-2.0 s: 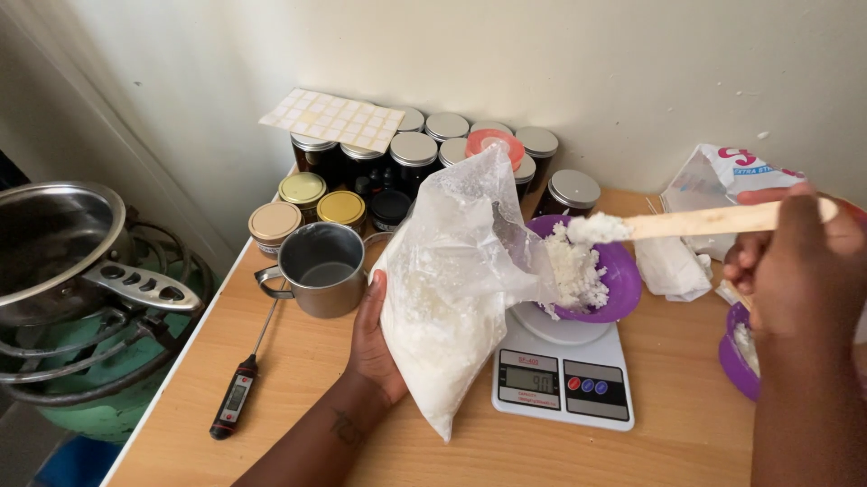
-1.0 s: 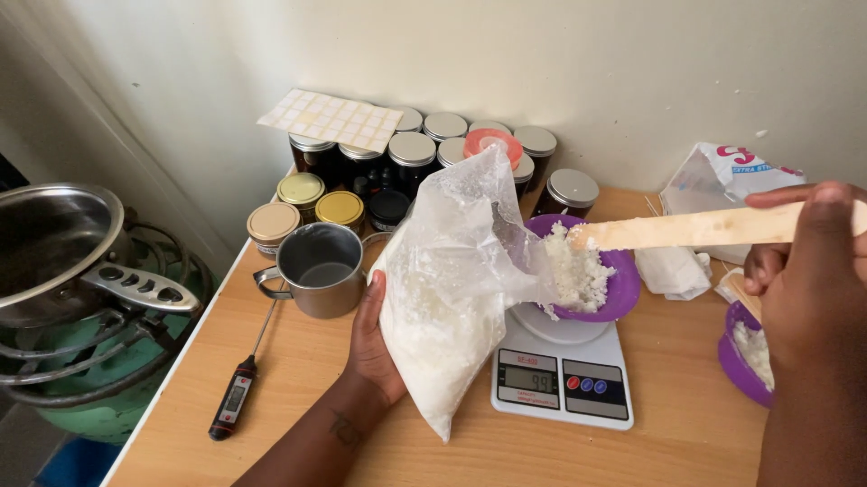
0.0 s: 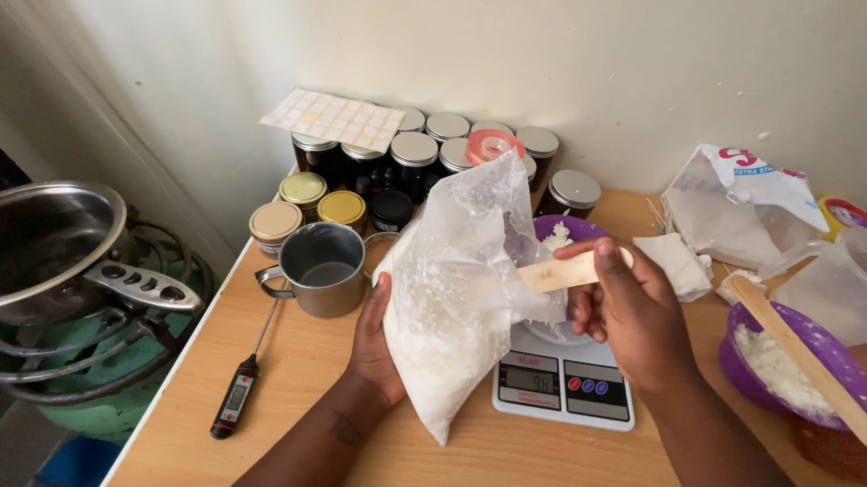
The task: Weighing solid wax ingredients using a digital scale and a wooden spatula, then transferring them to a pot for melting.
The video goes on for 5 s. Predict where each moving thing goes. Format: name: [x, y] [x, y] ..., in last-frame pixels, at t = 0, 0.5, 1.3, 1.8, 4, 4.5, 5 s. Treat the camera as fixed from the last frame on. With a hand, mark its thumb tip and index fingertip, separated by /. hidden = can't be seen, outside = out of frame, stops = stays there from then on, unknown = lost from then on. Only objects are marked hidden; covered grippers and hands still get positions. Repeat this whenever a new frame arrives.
wooden spatula: [558, 273] [545, 273] [628, 245] [560, 263] [692, 227] [712, 214] [601, 254]
right hand: [606, 243]/[560, 258] [603, 240]/[562, 249] [716, 207]/[663, 227] [618, 257]/[576, 254] [769, 208]/[727, 216] [859, 192]/[779, 198] [682, 228]/[636, 240]

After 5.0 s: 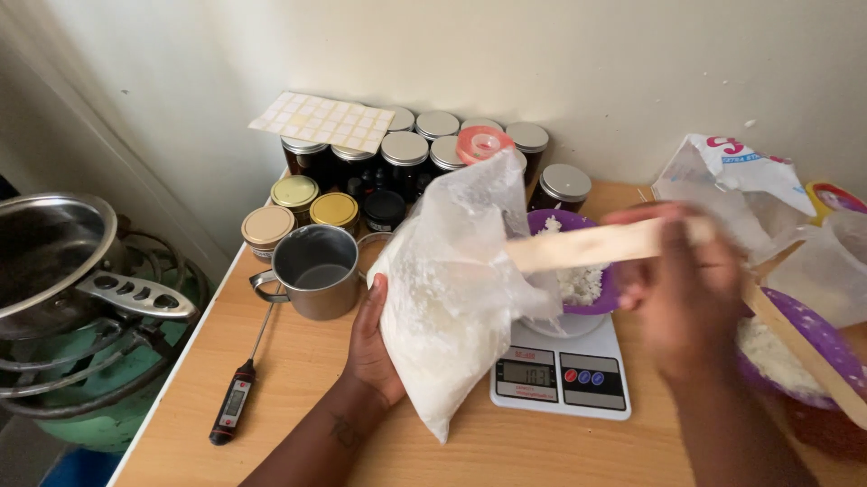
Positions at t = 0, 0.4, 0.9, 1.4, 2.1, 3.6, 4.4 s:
clear plastic bag of white wax: [450, 295] [446, 295] [425, 270] [605, 153] [680, 138] [621, 154] [621, 154]
wooden spatula: [589, 246] [533, 240] [495, 166] [623, 99] [701, 58] [672, 93] [672, 93]
purple bowl of wax flakes: [574, 273] [574, 273] [574, 273] [574, 273] [574, 273] [574, 273] [644, 267]
white digital scale: [561, 360] [561, 360] [561, 360] [561, 360] [561, 360] [561, 360] [635, 357]
left hand: [383, 278]/[431, 257] [372, 287]/[446, 264] [327, 302]/[438, 258] [410, 318]/[446, 274] [419, 308]/[467, 308] [443, 274]/[482, 283] [531, 278]/[554, 289]
right hand: [669, 218]/[625, 232] [702, 249]/[615, 214] [446, 391]/[473, 262] [609, 267]/[636, 182] [701, 177]/[708, 134] [643, 254]/[606, 281] [786, 280]/[787, 251]

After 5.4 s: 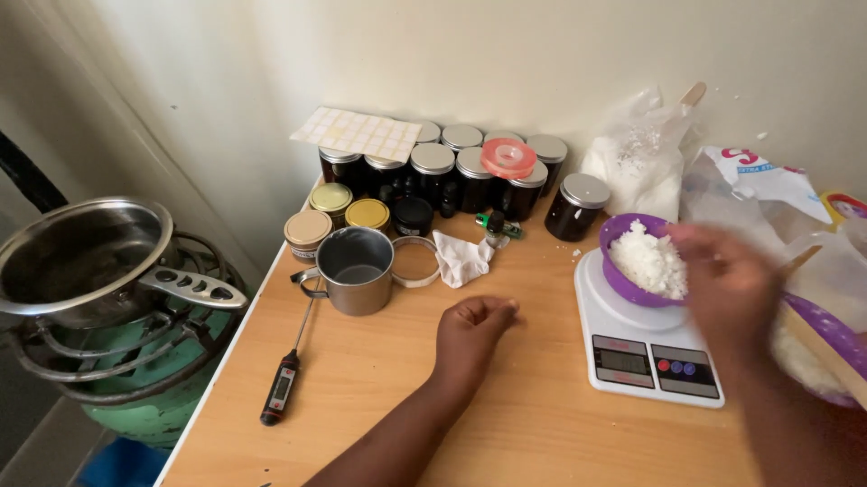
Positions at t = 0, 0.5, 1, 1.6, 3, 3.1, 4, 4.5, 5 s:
purple bowl of wax flakes: [648, 260] [648, 260] [648, 260] [648, 260] [639, 270] [602, 295] [533, 337] stops
clear plastic measuring jug: [833, 273] [833, 273] [734, 141] [552, 265] [494, 228] [475, 217] [634, 287] [604, 284] [520, 240]
left hand: [519, 305]/[503, 298] [508, 315]/[490, 286] [487, 284]/[486, 273] [529, 322]/[522, 310] [436, 263]/[430, 259] [418, 255]/[414, 266] [545, 354]/[538, 318] [544, 358]/[515, 313] [465, 286]/[438, 284]

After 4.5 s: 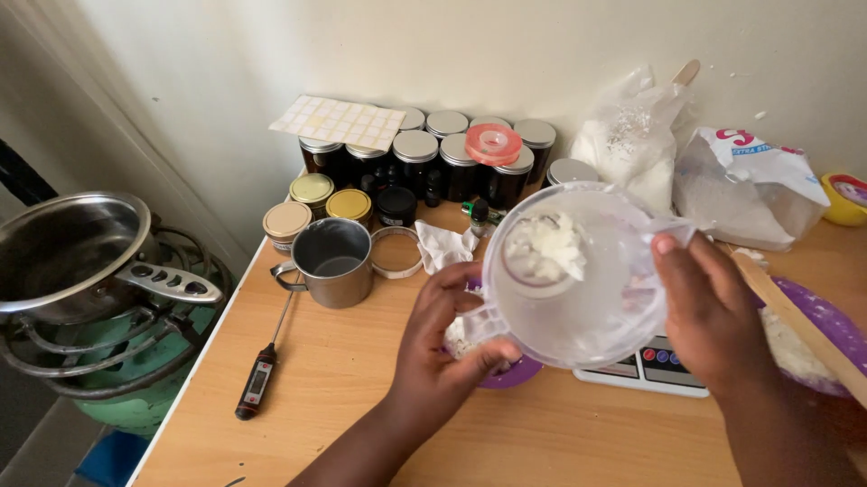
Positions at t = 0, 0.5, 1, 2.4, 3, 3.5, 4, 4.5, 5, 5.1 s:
purple bowl of wax flakes: [485, 345] [485, 345] [485, 345] [485, 345] [485, 345] [491, 329] [482, 312] [480, 275] [481, 254] [481, 254]
clear plastic measuring jug: [580, 275] [492, 231] [603, 214] [647, 224] stops
left hand: [513, 354]/[487, 306] [435, 279]/[408, 278] [525, 209]/[532, 215] [626, 391]/[569, 333] [572, 385]/[580, 349] [432, 316]/[429, 317] [425, 312]/[433, 312] [438, 283]/[436, 281] [457, 278]/[433, 279] [394, 270]/[402, 259]

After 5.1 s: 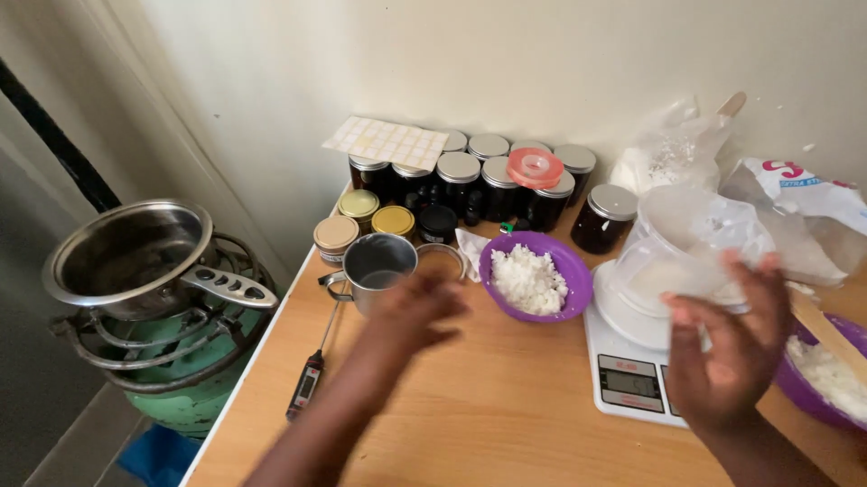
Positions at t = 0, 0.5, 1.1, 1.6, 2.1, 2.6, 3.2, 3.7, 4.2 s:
steel saucepan: [130, 258] [130, 258] [131, 256] [128, 258] [130, 230] [168, 208] [285, 233] [404, 326] [504, 405]
left hand: [442, 283]/[446, 273] [230, 260]/[223, 270] [226, 255]/[227, 255] [209, 259]/[202, 274] [211, 251]/[202, 253] [214, 269]/[198, 269] [241, 362]/[189, 394] unknown
right hand: [685, 313]/[678, 297] [325, 353]/[319, 342] [332, 390]/[318, 363] [353, 373]/[344, 355] [358, 375]/[344, 333] [429, 383]/[417, 336] [486, 283]/[470, 280] [611, 234]/[517, 258] [636, 315]/[555, 308]

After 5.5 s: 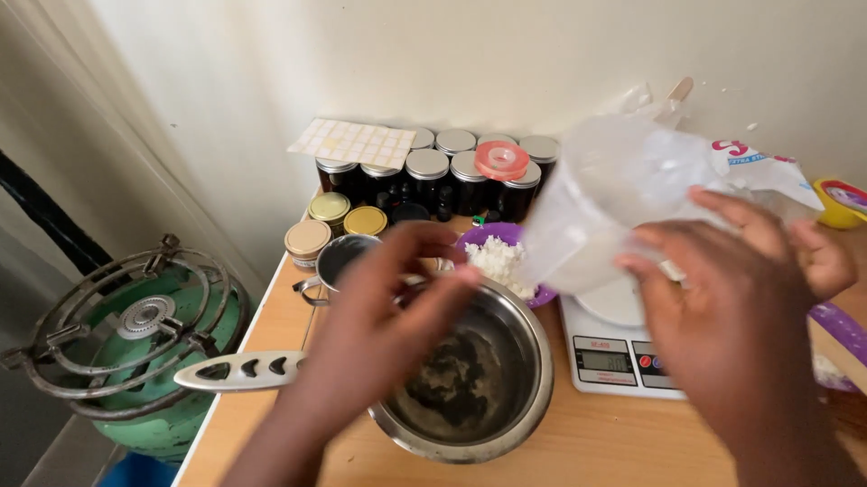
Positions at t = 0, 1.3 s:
clear plastic measuring jug: [623, 206] [476, 333]
left hand: [476, 273]/[465, 252] [398, 275]/[363, 318]
right hand: [626, 256]/[632, 251] [768, 303]/[789, 318]

